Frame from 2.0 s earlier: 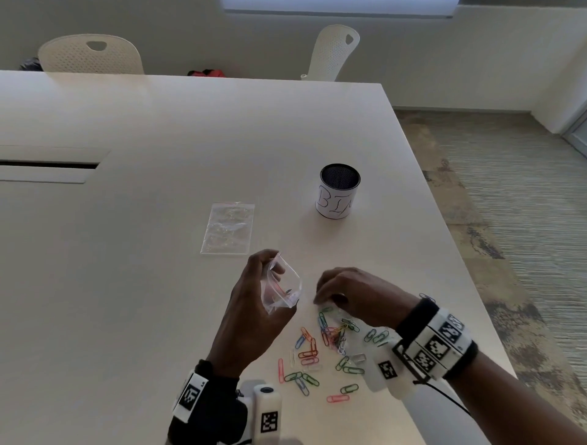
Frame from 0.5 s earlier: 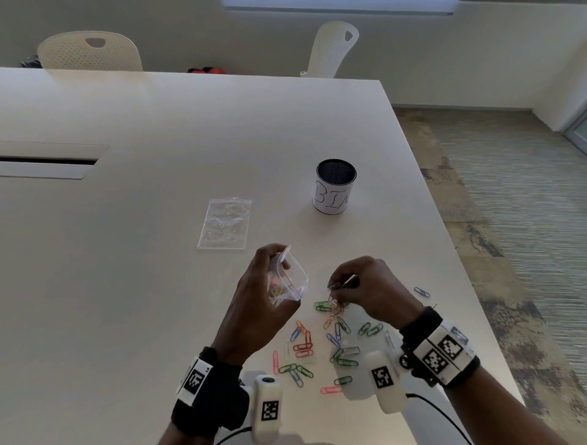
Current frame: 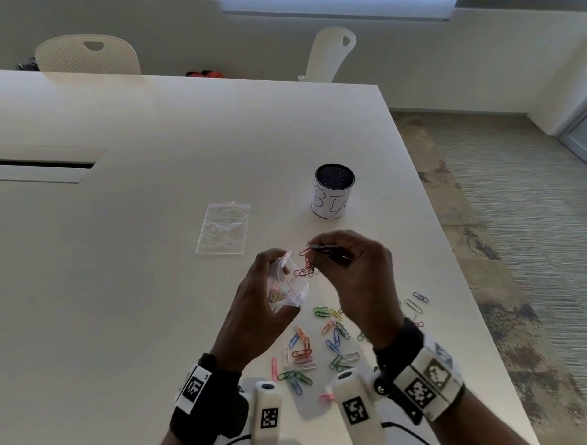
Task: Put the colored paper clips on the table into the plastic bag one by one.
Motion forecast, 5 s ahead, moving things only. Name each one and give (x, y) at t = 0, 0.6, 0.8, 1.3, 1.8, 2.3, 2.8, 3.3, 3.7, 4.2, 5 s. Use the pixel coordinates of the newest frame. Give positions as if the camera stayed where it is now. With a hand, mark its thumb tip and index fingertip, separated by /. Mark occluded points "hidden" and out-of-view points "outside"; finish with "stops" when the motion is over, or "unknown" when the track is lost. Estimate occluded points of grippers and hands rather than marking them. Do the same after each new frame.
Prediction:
bunch of mixed-color paper clips: hidden (391, 306) (391, 306) (391, 306) (383, 310) (369, 316) (344, 309) (349, 296) (292, 285) hidden hidden
right hand: (309, 258)/(309, 248) (281, 281)/(274, 268) (294, 273)/(288, 264) (434, 295)/(428, 283) (376, 330)/(391, 294) (363, 334)/(363, 304) (358, 301)/(347, 307) (353, 294)/(352, 288) (298, 283)/(295, 274) (337, 266)/(332, 259) (337, 308)/(336, 280)

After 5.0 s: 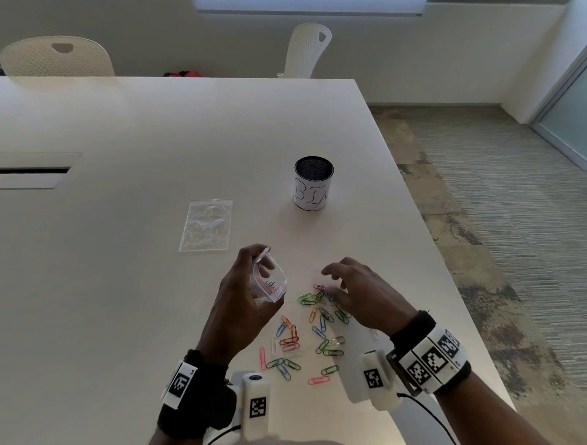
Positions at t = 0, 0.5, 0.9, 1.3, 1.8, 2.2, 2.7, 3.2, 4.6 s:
small clear zip bag with paper clips: (268, 278) (268, 278) (268, 278) (267, 278) (269, 279) (267, 282) (256, 277) (254, 277) (269, 278)
bunch of blue and red paper clips: (321, 292) (322, 300) (310, 312) (303, 295) (292, 264) (255, 271) hidden hidden hidden
bunch of red, green and blue paper clips: (283, 349) (283, 349) (283, 349) (283, 349) (283, 349) (283, 349) (283, 349) (307, 334) (318, 282)
left hand: (285, 292)/(270, 254) (285, 292)/(271, 253) (286, 290)/(271, 253) (284, 292)/(269, 253) (286, 293)/(271, 254) (282, 294)/(268, 253) (274, 288)/(255, 248) (272, 287)/(254, 248) (285, 291)/(271, 251)
right hand: (321, 295)/(319, 268) (315, 307)/(311, 294) (311, 300)/(305, 303) (329, 295)/(323, 306) (300, 261)/(298, 256) (269, 268)/(261, 262) (280, 345)/(270, 321) (300, 341)/(297, 339) (318, 282)/(316, 274)

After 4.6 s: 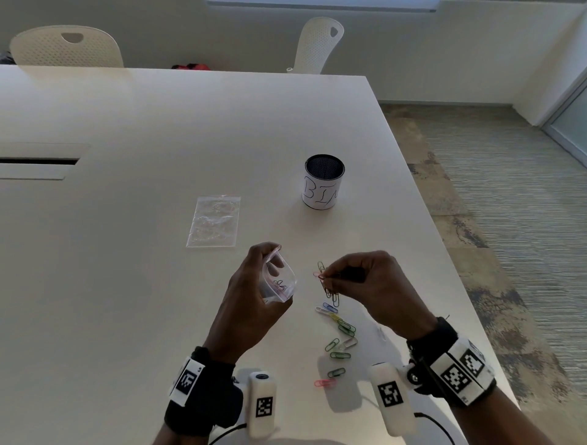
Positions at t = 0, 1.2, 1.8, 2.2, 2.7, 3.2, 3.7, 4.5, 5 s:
small bunch of green paper clips: (345, 328) (345, 328) (345, 328) (330, 306) (319, 311) (331, 283) (289, 264) hidden hidden
right hand: (327, 284)/(326, 275) (358, 313)/(365, 302) (327, 398)/(349, 314) (332, 313)/(334, 294) (329, 304)/(320, 314) (335, 280)/(333, 277) (295, 262)/(289, 256) (318, 372)/(312, 378) (330, 330)/(319, 330)

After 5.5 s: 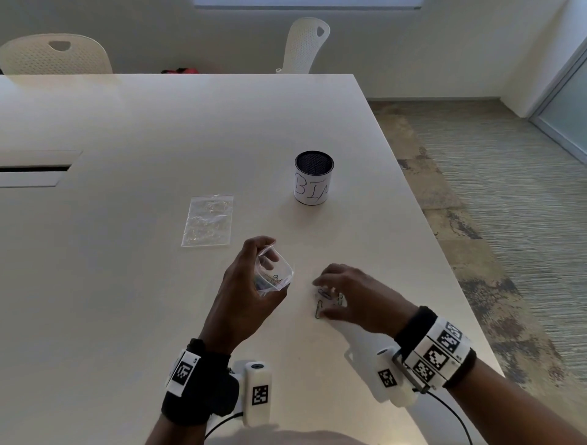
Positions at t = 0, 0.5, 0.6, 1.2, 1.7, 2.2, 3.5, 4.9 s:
small bunch of blue and white paper clips: (327, 294) (307, 278) (304, 275) (275, 252) hidden hidden hidden hidden
green paper clip: (318, 309) (318, 309) (318, 309) (318, 309) (318, 309) (310, 319) (273, 246) hidden
right hand: (320, 308)/(314, 287) (321, 297)/(312, 301) (321, 295)/(314, 298) (280, 260)/(280, 247) (311, 267)/(311, 262) (322, 305)/(317, 318) (290, 251)/(280, 242) (344, 293)/(343, 293)

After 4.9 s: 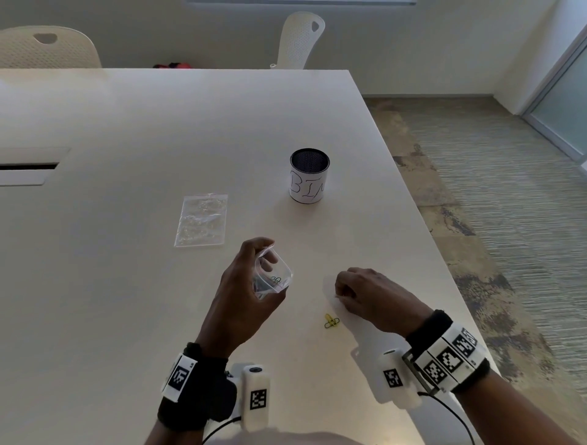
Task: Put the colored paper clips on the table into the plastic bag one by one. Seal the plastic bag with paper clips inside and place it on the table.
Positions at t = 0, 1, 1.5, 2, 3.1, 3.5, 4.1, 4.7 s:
small clear zip bag with paper clips: (271, 274) (268, 275) (270, 275) (270, 274) (261, 275) (259, 277) (256, 267) (251, 269)
yellow and green paper clip pair: (331, 321) (331, 321) (331, 321) hidden (260, 255) hidden hidden hidden
left hand: (285, 287)/(272, 246) (282, 289)/(269, 247) (284, 288)/(269, 246) (284, 287)/(270, 245) (277, 286)/(261, 246) (277, 287)/(258, 243) (267, 290)/(240, 272) (229, 260)/(232, 256)
right hand: (340, 293)/(339, 293) (274, 255)/(269, 259) (326, 312)/(319, 301) (329, 314)/(325, 310) (268, 256)/(267, 254) (260, 257)/(261, 237) (259, 236)/(258, 233) (288, 237)/(283, 235)

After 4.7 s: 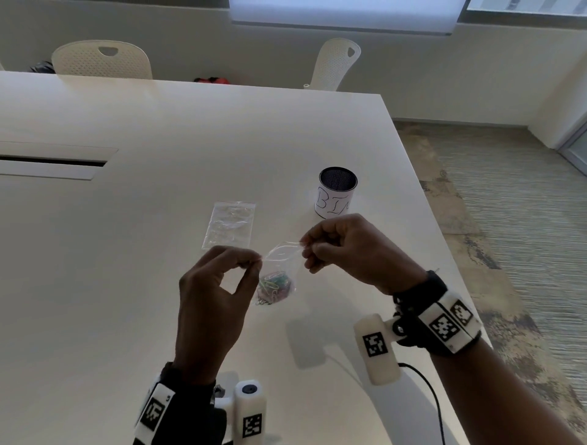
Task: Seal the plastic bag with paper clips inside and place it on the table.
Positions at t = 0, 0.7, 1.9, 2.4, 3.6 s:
small clear zip bag with paper clips: (276, 278) (312, 312) (311, 316) (312, 316) (315, 312)
left hand: (257, 267)/(260, 264) (295, 287)/(294, 275) (305, 290)/(306, 280) (306, 288)/(307, 279) (306, 287)/(306, 284)
right hand: (314, 251)/(309, 248) (334, 285)/(338, 285) (322, 288)/(321, 283) (321, 287)/(319, 282) (330, 281)/(335, 285)

